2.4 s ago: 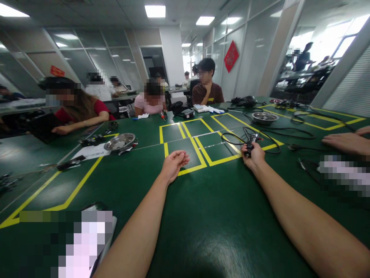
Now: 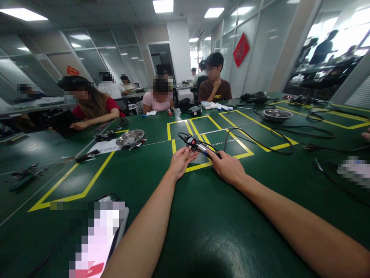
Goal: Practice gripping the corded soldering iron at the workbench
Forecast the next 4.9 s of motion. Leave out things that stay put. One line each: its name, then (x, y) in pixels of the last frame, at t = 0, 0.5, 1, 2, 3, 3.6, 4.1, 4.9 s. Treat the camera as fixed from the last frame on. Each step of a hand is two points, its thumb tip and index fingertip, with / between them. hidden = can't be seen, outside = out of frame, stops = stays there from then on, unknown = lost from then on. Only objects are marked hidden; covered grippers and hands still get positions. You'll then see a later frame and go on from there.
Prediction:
black corded soldering iron: (202, 149) (201, 148) (201, 149) (257, 141) (211, 137) (201, 149) stops
right hand: (213, 161)/(207, 149) (212, 162)/(206, 150) (211, 163)/(206, 150) (256, 136)/(255, 138) (218, 154)/(218, 139) (215, 162)/(206, 149) stops

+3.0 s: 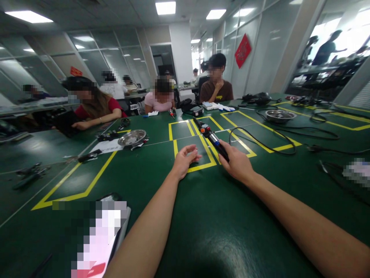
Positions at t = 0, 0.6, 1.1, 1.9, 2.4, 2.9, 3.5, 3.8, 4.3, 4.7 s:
black corded soldering iron: (213, 138) (203, 150) (203, 151) (202, 150) (203, 150) (203, 150) (204, 149) (204, 149) (201, 152) (201, 152)
left hand: (198, 152)/(195, 147) (194, 148)/(195, 151) (195, 149)/(193, 153) (193, 149)/(193, 152) (189, 147)/(193, 150) (193, 150)/(194, 152) stops
right hand: (220, 155)/(220, 140) (217, 163)/(208, 150) (215, 163)/(208, 151) (215, 163)/(208, 150) (215, 162)/(209, 150) (216, 162)/(209, 149) (216, 162)/(210, 149) (216, 162)/(209, 149) (211, 166)/(207, 151) (210, 169)/(206, 152)

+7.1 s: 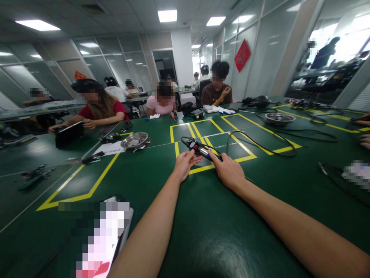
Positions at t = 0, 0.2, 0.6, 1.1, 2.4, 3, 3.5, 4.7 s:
left hand: (195, 150)/(195, 153) (195, 151)/(195, 153) (194, 151)/(194, 154) (194, 150)/(195, 154) (194, 152)/(195, 154) (193, 151)/(194, 152) (192, 151)/(193, 148) (188, 150)/(189, 148)
right hand: (218, 163)/(209, 150) (217, 163)/(210, 150) (218, 163)/(211, 150) (218, 163)/(210, 150) (217, 164)/(211, 149) (215, 165)/(209, 151) (212, 169)/(211, 153) (213, 171)/(206, 158)

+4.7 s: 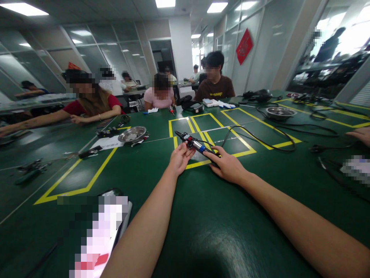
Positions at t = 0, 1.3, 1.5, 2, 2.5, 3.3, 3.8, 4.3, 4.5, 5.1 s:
black corded soldering iron: (199, 147) (200, 146) (198, 147) (200, 146) (200, 146) (261, 143) (258, 135) (203, 142) (202, 145) (203, 145)
left hand: (187, 143)/(188, 141) (188, 143)/(188, 142) (188, 143)/(188, 142) (188, 143)/(188, 142) (188, 143)/(190, 141) (193, 146)/(195, 145) (193, 146)/(195, 145) (189, 142)/(194, 144) (189, 142)/(193, 145) (193, 144)/(192, 148)
right hand: (212, 164)/(205, 151) (210, 165)/(205, 152) (209, 165)/(205, 151) (209, 163)/(207, 148) (211, 162)/(207, 148) (261, 135)/(261, 136) (253, 136)/(260, 133) (216, 157)/(210, 143) stops

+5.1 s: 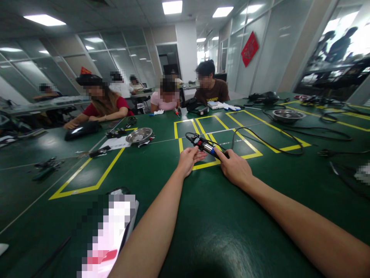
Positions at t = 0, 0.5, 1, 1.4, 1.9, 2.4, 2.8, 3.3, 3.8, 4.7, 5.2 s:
right hand: (223, 162)/(216, 148) (222, 162)/(216, 147) (222, 162)/(217, 147) (222, 162)/(217, 147) (222, 162)/(217, 147) (221, 163)/(215, 149) (216, 164)/(216, 147) (220, 158)/(222, 159) (218, 165)/(212, 156) (219, 162)/(217, 159) (219, 161)/(218, 159)

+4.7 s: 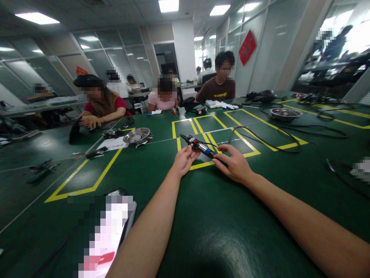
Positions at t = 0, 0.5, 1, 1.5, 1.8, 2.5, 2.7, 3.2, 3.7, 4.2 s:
right hand: (217, 161)/(215, 157) (217, 159)/(216, 158) (215, 162)/(213, 149) (213, 168)/(207, 156) (217, 168)/(208, 158) (217, 168)/(208, 156) (217, 167)/(209, 155) (218, 168)/(208, 156) (217, 168)/(208, 162) (218, 164)/(210, 160)

